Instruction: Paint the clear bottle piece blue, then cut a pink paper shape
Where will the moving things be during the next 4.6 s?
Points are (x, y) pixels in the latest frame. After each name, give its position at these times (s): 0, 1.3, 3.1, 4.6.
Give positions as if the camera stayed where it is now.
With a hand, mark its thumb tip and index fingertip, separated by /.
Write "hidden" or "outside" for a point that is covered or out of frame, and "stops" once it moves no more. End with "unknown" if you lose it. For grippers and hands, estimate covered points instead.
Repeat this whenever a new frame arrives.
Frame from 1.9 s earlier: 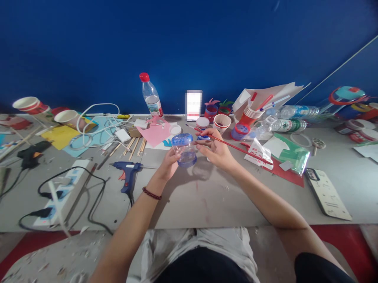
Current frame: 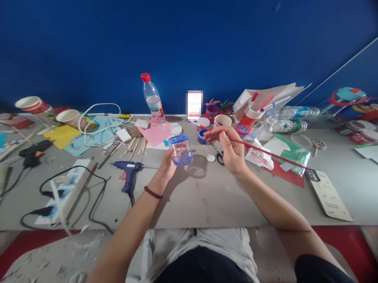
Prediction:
long red paintbrush: (253, 146) (263, 139) (245, 145) (240, 140)
left hand: (174, 146)/(183, 145) (180, 146)/(185, 149) (186, 150)/(183, 148) (186, 149)/(182, 148)
right hand: (221, 134)/(212, 135) (219, 141)/(213, 141) (210, 146)/(203, 145) (206, 139)/(201, 142)

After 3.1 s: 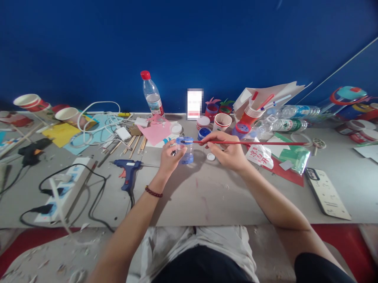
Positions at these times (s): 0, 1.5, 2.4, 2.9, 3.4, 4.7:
right hand: (210, 144)/(203, 143) (206, 137)/(201, 140) (210, 137)/(204, 140) (206, 140)/(199, 142) (210, 136)/(203, 138) (211, 135)/(205, 137)

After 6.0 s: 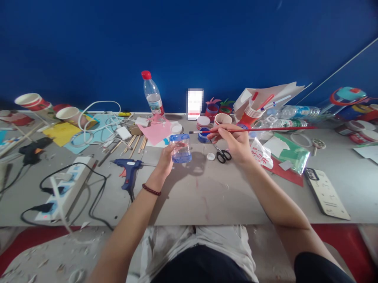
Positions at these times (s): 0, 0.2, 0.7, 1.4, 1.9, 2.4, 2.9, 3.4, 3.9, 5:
clear plastic bottle piece with blue paint: (181, 148) (181, 149) (179, 148) (184, 143) (190, 142) (187, 139) (188, 139) (189, 142) (187, 141) (185, 145)
long red paintbrush: (253, 130) (247, 133) (253, 133) (275, 129) (296, 128) (298, 124) (298, 123) (299, 122) (294, 121) (243, 126)
left hand: (177, 142)/(183, 144) (177, 142)/(183, 144) (174, 141)/(181, 143) (186, 149)/(180, 137) (193, 151)/(199, 140) (185, 152)/(207, 148) (180, 147)/(204, 146) (177, 147)/(173, 126) (192, 149)/(179, 126) (184, 145)/(183, 139)
right hand: (217, 128)/(212, 133) (216, 130)/(209, 135) (216, 130)/(210, 134) (231, 120)/(223, 123) (244, 115)/(234, 119) (244, 114)/(235, 117) (244, 113)/(236, 116) (245, 111)/(238, 115) (243, 112)/(236, 116) (217, 127)/(214, 132)

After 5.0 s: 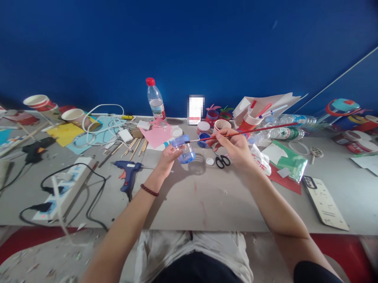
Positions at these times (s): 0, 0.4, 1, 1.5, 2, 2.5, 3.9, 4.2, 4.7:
long red paintbrush: (241, 133) (239, 134) (248, 144) (248, 141) (248, 151) (244, 149) (235, 165) (229, 174) (233, 168)
left hand: (183, 149)/(183, 143) (185, 151)/(185, 144) (187, 150)/(181, 145) (186, 150)/(181, 143) (187, 151)/(178, 146) (185, 150)/(177, 147) (184, 152)/(171, 149) stops
right hand: (216, 133)/(213, 138) (213, 135)/(211, 139) (209, 142)/(206, 145) (210, 141)/(207, 145) (208, 146)/(205, 147) (207, 146)/(202, 147) (202, 152)/(197, 154) (196, 160)/(189, 159) (203, 154)/(195, 156)

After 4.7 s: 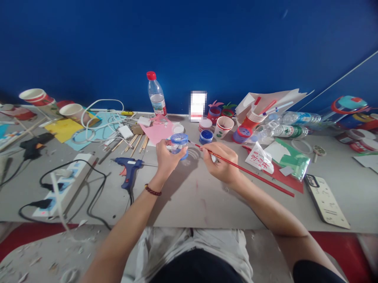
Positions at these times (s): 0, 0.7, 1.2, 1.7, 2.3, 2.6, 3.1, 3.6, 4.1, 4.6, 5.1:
long red paintbrush: (237, 166) (228, 181) (231, 177) (228, 184) (231, 186) (223, 186) (228, 185) (226, 187) (224, 188) (228, 184) (222, 186)
right hand: (206, 151)/(198, 154) (200, 158)/(191, 158) (203, 155)/(197, 157) (199, 160)/(191, 157) (201, 160)/(193, 159) (197, 161)/(189, 159) (200, 160)/(192, 159) (200, 160)/(192, 160) (197, 161)/(190, 160) (201, 158)/(196, 161) (197, 160)/(189, 159)

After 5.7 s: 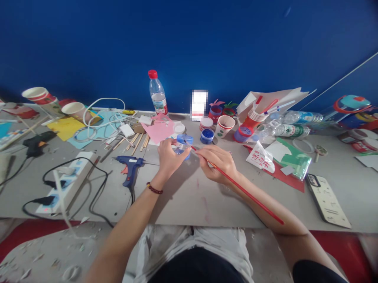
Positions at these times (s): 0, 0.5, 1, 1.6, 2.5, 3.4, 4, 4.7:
long red paintbrush: (232, 181) (230, 177) (250, 168) (262, 160) (270, 156) (268, 149) (266, 145) (249, 154)
left hand: (186, 149)/(176, 145) (188, 149)/(178, 146) (188, 145)/(179, 147) (188, 146)/(184, 144) (183, 144)/(183, 142) (182, 143)/(183, 141) (184, 145)/(185, 142) (189, 146)/(180, 147)
right hand: (203, 156)/(196, 156) (202, 155)/(194, 154) (211, 149)/(203, 152) (217, 144)/(210, 148) (221, 141)/(214, 145) (221, 139)/(215, 143) (221, 138)/(214, 141) (210, 146)/(204, 146)

